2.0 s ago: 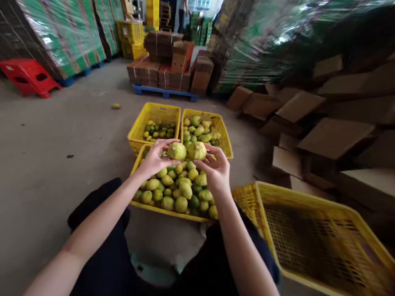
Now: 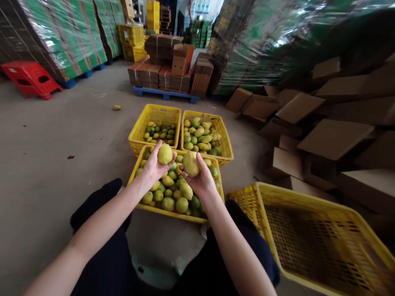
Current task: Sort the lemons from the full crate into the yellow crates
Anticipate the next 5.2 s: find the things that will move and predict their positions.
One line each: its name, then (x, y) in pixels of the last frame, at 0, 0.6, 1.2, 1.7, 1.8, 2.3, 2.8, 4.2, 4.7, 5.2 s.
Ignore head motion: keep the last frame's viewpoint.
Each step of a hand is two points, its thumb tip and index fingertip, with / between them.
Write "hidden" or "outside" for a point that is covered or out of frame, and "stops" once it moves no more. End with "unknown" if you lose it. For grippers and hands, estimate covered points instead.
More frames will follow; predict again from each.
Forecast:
yellow lemon: (165, 154) (170, 158) (168, 157) (168, 155) (168, 156) (167, 155) (168, 158) (178, 154) (176, 149) (171, 159)
scarred yellow-green lemon: (191, 164) (191, 168) (191, 166) (192, 166) (194, 166) (191, 164) (195, 164) (199, 155) (193, 153) (194, 158)
left hand: (163, 141)/(166, 144) (170, 149)/(178, 145) (166, 144)/(170, 143) (168, 145)/(173, 146) (168, 146)/(172, 147) (165, 148)/(171, 149) (167, 150)/(173, 150) (186, 166)/(178, 148) (171, 148)/(171, 139) (173, 150)/(177, 150)
right hand: (194, 150)/(190, 155) (193, 153)/(189, 150) (195, 152)/(186, 156) (194, 152)/(187, 155) (195, 153)/(187, 155) (195, 156)/(191, 155) (200, 160)/(194, 157) (191, 162)/(200, 146) (193, 157)/(199, 149) (203, 147)/(193, 150)

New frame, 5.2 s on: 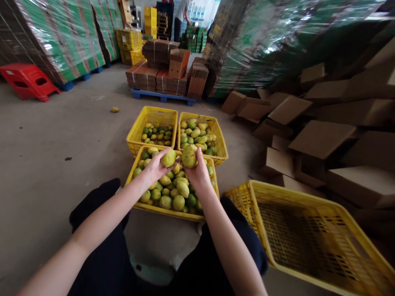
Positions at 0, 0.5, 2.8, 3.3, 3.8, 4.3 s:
oval yellow lemon: hidden hidden hidden hidden (167, 166) (127, 141)
left hand: (170, 149)/(174, 149) (165, 145)/(169, 138) (154, 167)/(152, 166) (155, 175)/(152, 171) (170, 154)/(173, 156) (119, 135)/(124, 130)
right hand: (197, 145)/(188, 148) (204, 151)/(196, 147) (200, 160)/(207, 162) (194, 184)/(196, 175) (179, 149)/(177, 155) (166, 176)/(167, 173)

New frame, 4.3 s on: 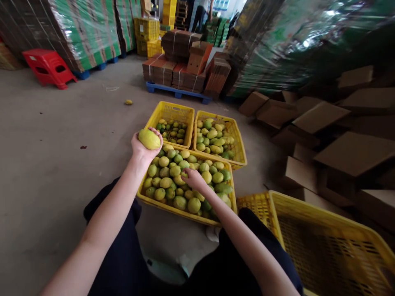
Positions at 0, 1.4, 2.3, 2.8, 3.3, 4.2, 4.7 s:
oval yellow lemon: (149, 139) (152, 140) (219, 165) (217, 153) (208, 152) (199, 153) (194, 155)
rough green lemon: hidden (165, 160) (241, 169) (237, 163) (224, 160) (223, 163) (227, 167)
left hand: (141, 132)/(148, 127) (141, 132)/(152, 127) (223, 182)/(223, 156) (220, 154)/(214, 146) (206, 149)/(206, 146) (201, 142)/(210, 142) (195, 141)/(201, 142)
right hand: (182, 177)/(184, 175) (160, 163)/(167, 160) (258, 157)/(245, 157) (250, 154)/(243, 152) (235, 149)/(229, 149) (230, 153)/(224, 154) (232, 159)/(229, 154)

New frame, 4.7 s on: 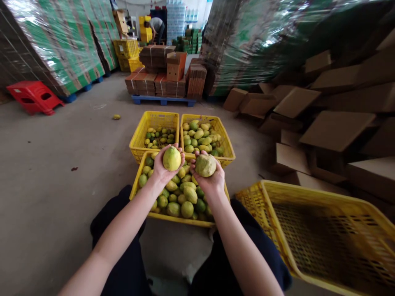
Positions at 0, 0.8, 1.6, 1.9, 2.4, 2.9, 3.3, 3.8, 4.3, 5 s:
oval yellow lemon: (172, 159) (177, 162) (135, 150) (127, 153) (151, 188) (189, 148) hidden hidden hidden hidden
rough green lemon: (206, 165) (207, 172) (161, 134) hidden hidden hidden hidden hidden hidden hidden
round yellow lemon: hidden hidden hidden hidden hidden (158, 195) (158, 195) (157, 193) (155, 166) (132, 165)
left hand: (171, 145)/(175, 145) (172, 157)/(180, 151) (129, 146)/(136, 140) (121, 149)/(127, 141) (151, 182)/(157, 183) (184, 136)/(188, 138) (167, 161)/(171, 160) (170, 174)/(163, 175) (152, 157)/(165, 161) (134, 154)/(134, 153)
right hand: (208, 156)/(205, 152) (214, 168)/(208, 163) (171, 138)/(171, 141) (188, 160)/(185, 160) (211, 166)/(212, 164) (268, 164)/(273, 162) (260, 165)/(264, 161) (233, 160)/(236, 158) (211, 159)/(213, 155) (188, 169)/(188, 170)

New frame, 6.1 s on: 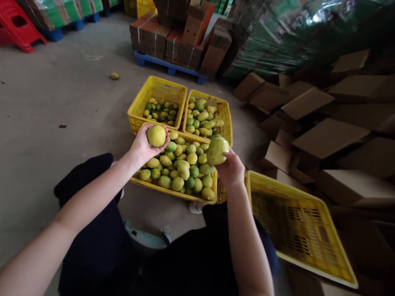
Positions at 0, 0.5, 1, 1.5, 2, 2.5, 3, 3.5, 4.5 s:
round yellow lemon: (157, 136) (177, 141) (170, 138) (175, 135) (193, 122) (180, 130) (174, 131) (180, 127) (187, 121)
large pale green lemon: (217, 150) (193, 141) (184, 141) (189, 140) (213, 128) (199, 134) (191, 135) (198, 131) (208, 127)
left hand: (154, 125)/(162, 123) (174, 126)/(179, 127) (164, 129)/(171, 125) (173, 127)/(182, 130) (190, 139)/(189, 107) (180, 124)/(181, 116) (174, 124)/(176, 122) (184, 123)/(182, 124) (184, 140)/(182, 114)
right hand: (222, 152)/(217, 146) (203, 131)/(195, 132) (191, 131)/(184, 134) (191, 129)/(186, 136) (197, 136)/(219, 117) (195, 142)/(199, 127) (196, 133)/(196, 136) (201, 128)/(196, 127) (201, 138)/(217, 124)

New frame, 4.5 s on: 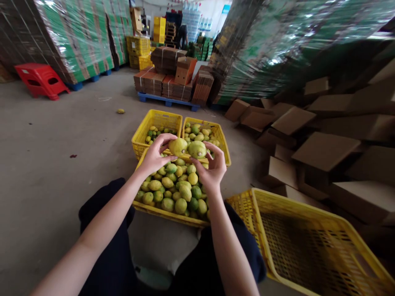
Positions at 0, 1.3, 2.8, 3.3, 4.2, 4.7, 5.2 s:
round yellow lemon: (178, 146) (178, 147) (171, 154) (163, 152) (166, 158) stops
large pale green lemon: (197, 149) (199, 150) (201, 158) (193, 163) (193, 165) (193, 165) (197, 163)
left hand: (179, 161)/(175, 140) (184, 155)/(177, 139) (165, 142)/(178, 145) (161, 141)/(170, 142) (165, 148)/(168, 146) (167, 148)/(170, 146) (165, 147)/(171, 145)
right hand: (193, 158)/(204, 146) (196, 152)/(203, 147) (201, 150)/(194, 149) (195, 154)/(189, 153) (199, 154)/(195, 150) (197, 152)/(193, 150) (212, 149)/(200, 148)

